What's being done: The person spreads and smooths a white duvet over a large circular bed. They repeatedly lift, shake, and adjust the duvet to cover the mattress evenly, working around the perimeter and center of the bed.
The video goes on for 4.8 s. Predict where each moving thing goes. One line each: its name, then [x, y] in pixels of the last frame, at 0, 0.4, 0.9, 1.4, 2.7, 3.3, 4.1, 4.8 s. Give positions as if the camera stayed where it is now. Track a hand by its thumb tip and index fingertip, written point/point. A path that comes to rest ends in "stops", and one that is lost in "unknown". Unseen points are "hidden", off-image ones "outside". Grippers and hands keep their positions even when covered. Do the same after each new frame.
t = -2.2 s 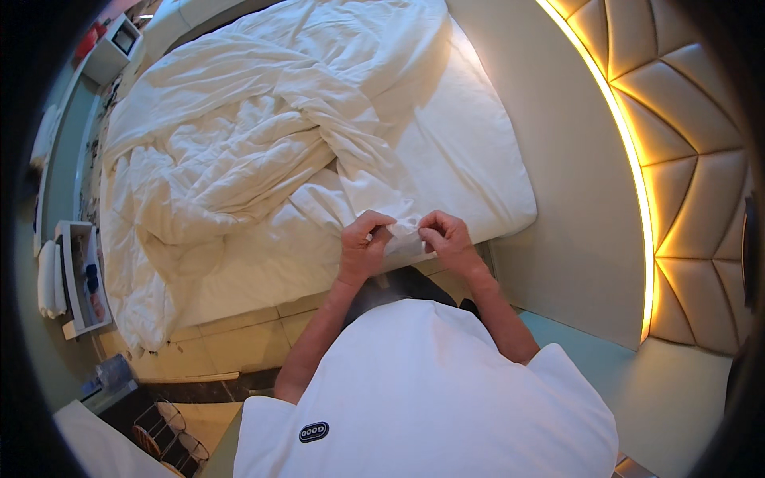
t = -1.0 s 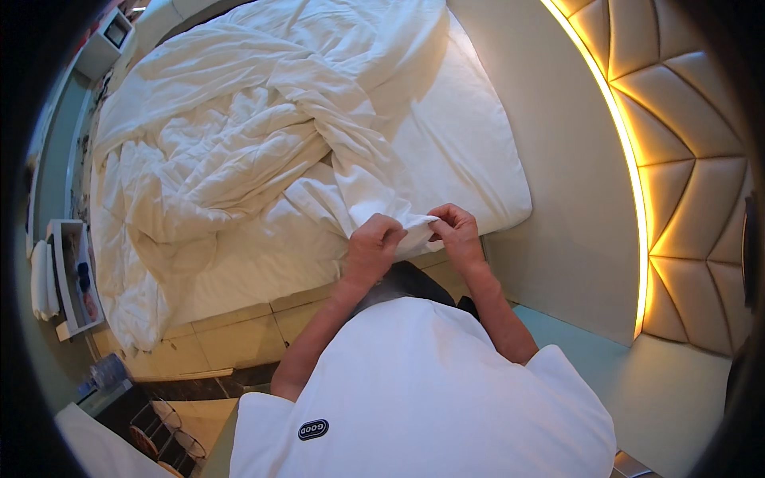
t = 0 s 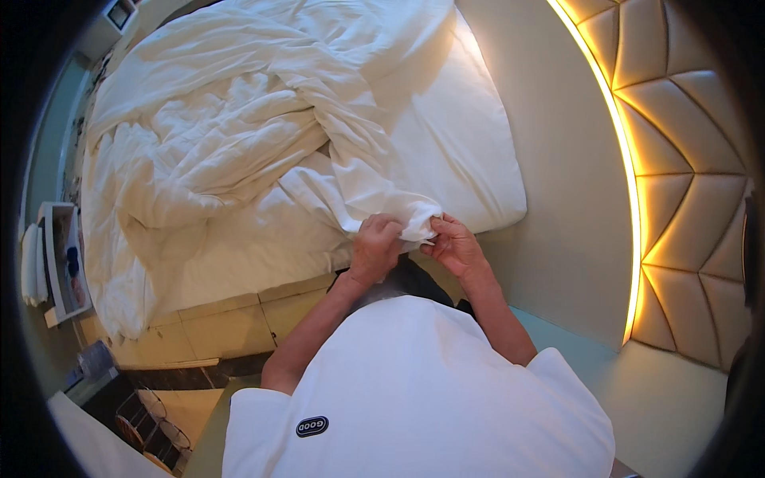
white duvet with cover: [251, 129] [273, 116] [334, 103] [335, 112] [364, 121] [379, 120] [321, 160] [269, 165]
left hand: [399, 239]/[399, 227] [423, 224]/[422, 214] [456, 212]/[454, 208] [450, 224]/[449, 212] [460, 217]/[461, 214] [499, 225]/[495, 225] [445, 227]/[440, 229] [304, 217]/[295, 221]
right hand: [434, 218]/[427, 211] [446, 213]/[437, 200] [470, 205]/[473, 205] [471, 201]/[479, 209] [559, 154]/[560, 154] [558, 175]/[559, 178] [526, 190]/[526, 191] [440, 154]/[440, 152]

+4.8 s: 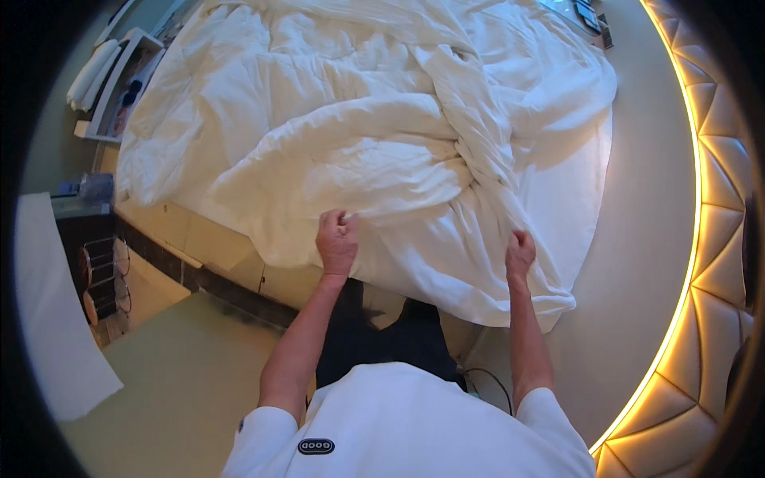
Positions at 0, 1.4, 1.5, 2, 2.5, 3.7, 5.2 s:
white duvet with cover: [359, 143] [408, 126] [414, 126] [409, 121] [359, 126] [230, 104] [202, 97]
left hand: [360, 216]/[348, 213] [438, 174]/[443, 155] [430, 150]/[434, 140] [376, 100]/[379, 85] [305, 218]/[278, 214] [179, 194]/[185, 187] [149, 195]/[151, 193]
right hand: [517, 238]/[518, 235] [499, 165]/[525, 156] [515, 171]/[523, 165] [524, 177]/[533, 179] [383, 218]/[388, 211] [254, 27]/[265, 27] [159, 168]/[173, 161]

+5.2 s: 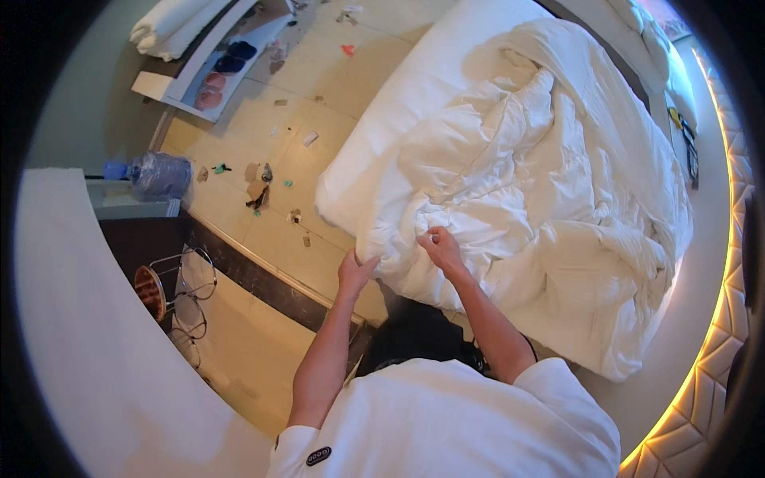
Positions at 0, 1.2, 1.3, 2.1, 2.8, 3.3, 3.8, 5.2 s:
white duvet with cover: [532, 197] [512, 149] [507, 146] [554, 136] [579, 86] [589, 68] [597, 88] [594, 105]
left hand: [376, 261]/[368, 252] [330, 158]/[332, 169] [329, 159]/[329, 169] [421, 94]/[411, 106] [448, 78]/[447, 83] [512, 66]/[509, 81] [508, 45]/[511, 53] [529, 44]/[531, 46]
right hand: [421, 239]/[434, 231] [354, 217]/[352, 222] [355, 199]/[349, 205] [384, 181]/[380, 177] [442, 104]/[444, 98] [451, 77]/[452, 86] [494, 67]/[491, 61] [526, 50]/[527, 56]

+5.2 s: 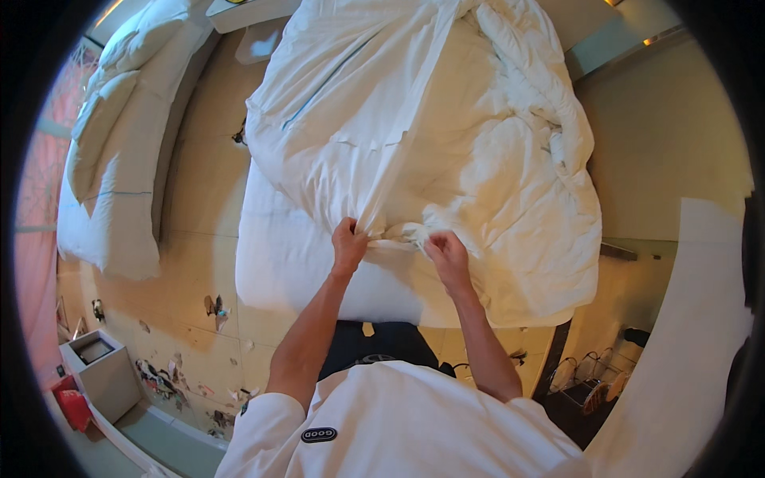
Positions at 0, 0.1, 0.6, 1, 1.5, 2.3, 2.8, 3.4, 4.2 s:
white duvet with cover: [430, 137] [428, 142] [431, 128] [429, 123] [428, 111] [457, 116] [440, 135] [438, 150] [394, 115]
left hand: [360, 233]/[358, 229] [359, 234]/[359, 228] [366, 238]/[367, 230] [368, 237]/[370, 232] [393, 223]/[377, 224] [321, 184]/[321, 180] [357, 209]/[349, 215] [356, 220]/[345, 212] [320, 152]/[320, 154]
right hand: [426, 246]/[429, 241] [396, 235]/[400, 216] [377, 242]/[379, 211] [393, 224]/[388, 208] [402, 205]/[396, 200] [493, 295]/[492, 284] [407, 322]/[413, 318] [415, 228]/[437, 218] [373, 282]/[383, 273]

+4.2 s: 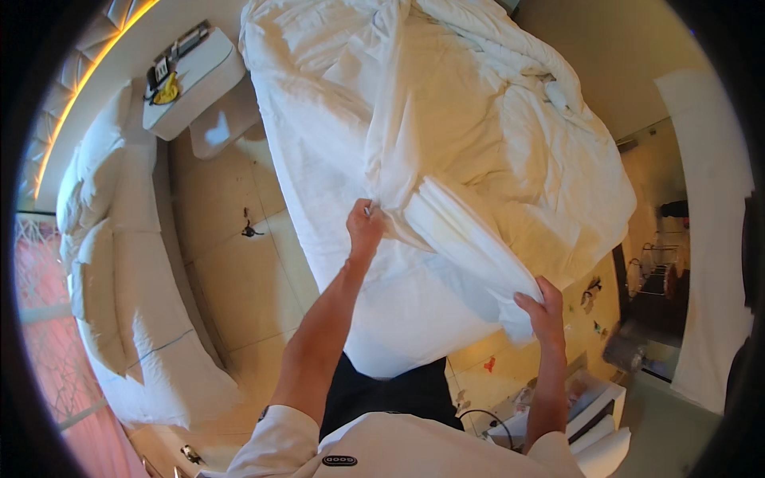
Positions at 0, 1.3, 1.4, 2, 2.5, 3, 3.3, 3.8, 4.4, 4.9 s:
white duvet with cover: [442, 137] [402, 118] [394, 111] [402, 104] [403, 90] [408, 92] [408, 105] [410, 125] [419, 109] [396, 81]
left hand: [375, 205]/[376, 207] [364, 211]/[359, 201] [353, 208]/[350, 199] [306, 185]/[315, 174] [313, 137]/[320, 131] [301, 139]/[307, 138] [307, 126]/[312, 124] [304, 206]/[307, 208] [359, 182]/[365, 177] [285, 99]/[288, 95]
right hand: [513, 297]/[514, 285] [372, 223]/[388, 217] [365, 224]/[377, 224] [356, 241]/[366, 241] [400, 189]/[405, 196] [374, 227]/[407, 225] [366, 229]/[408, 215] [410, 213]/[426, 214] [413, 187]/[427, 189] [435, 197]/[450, 192]

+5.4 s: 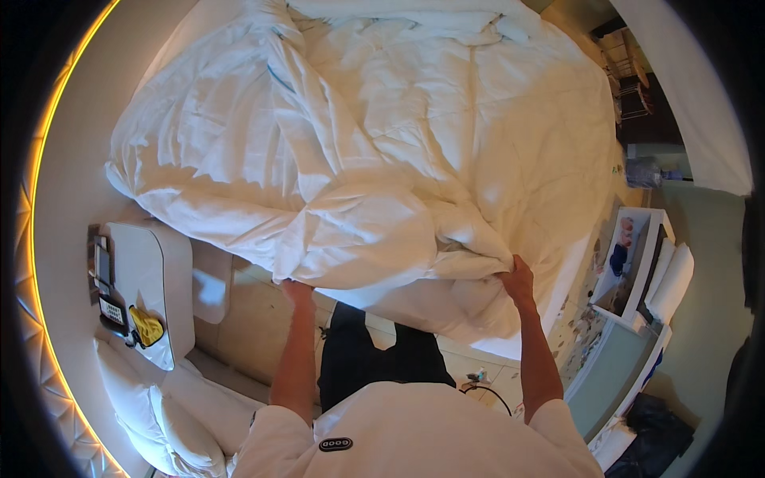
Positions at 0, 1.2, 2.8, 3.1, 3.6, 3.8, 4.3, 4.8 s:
white duvet with cover: [365, 155] [376, 158] [318, 137] [320, 138] [301, 135] [308, 130] [286, 119] [265, 110]
left hand: [298, 270]/[291, 268] [322, 283]/[320, 279] [269, 264]/[276, 256] [238, 243]/[245, 236] [168, 232]/[178, 236] [167, 232]/[177, 239] [200, 217]/[190, 206] [248, 209]/[244, 185]
right hand: [497, 270]/[505, 260] [400, 284]/[399, 262] [253, 248]/[251, 245] [304, 264]/[319, 235] [332, 206]/[333, 196] [362, 209]/[364, 204] [313, 222]/[324, 199] [277, 230]/[285, 216]

